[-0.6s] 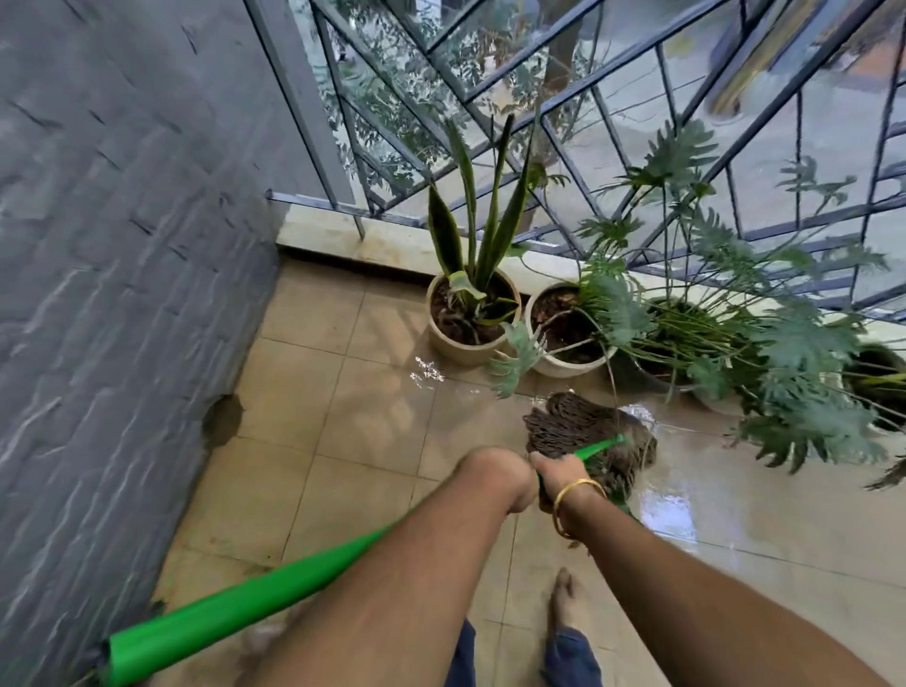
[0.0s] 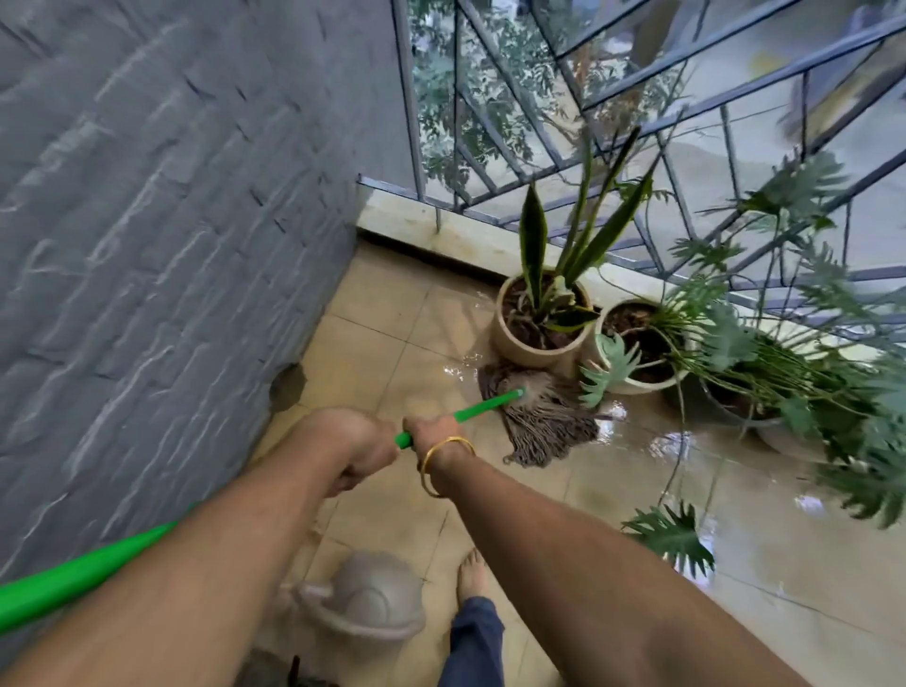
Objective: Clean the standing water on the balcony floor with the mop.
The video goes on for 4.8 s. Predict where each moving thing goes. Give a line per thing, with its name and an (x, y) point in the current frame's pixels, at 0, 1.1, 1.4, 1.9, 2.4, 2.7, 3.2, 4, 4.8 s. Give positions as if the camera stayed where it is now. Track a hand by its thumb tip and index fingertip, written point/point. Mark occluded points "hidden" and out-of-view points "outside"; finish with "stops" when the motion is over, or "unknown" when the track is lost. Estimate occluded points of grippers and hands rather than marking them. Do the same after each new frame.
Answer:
string mop with green handle: (405, 441) (482, 530) (415, 537) (233, 514) (165, 438) (153, 416) (158, 364) (37, 247) (171, 293)
left hand: (382, 446)/(378, 455) (446, 538)/(453, 517) (374, 550)/(377, 540) (175, 528)/(171, 524) (103, 450)/(107, 448) (85, 426)/(89, 419) (82, 344)/(84, 338) outside (113, 265)/(120, 267)
right hand: (402, 424)/(410, 441) (471, 506)/(474, 529) (411, 518)/(410, 542) (242, 503)/(238, 517) (160, 431)/(157, 451) (184, 432)/(190, 399) (181, 395)/(189, 340) outside (263, 285)/(270, 256)

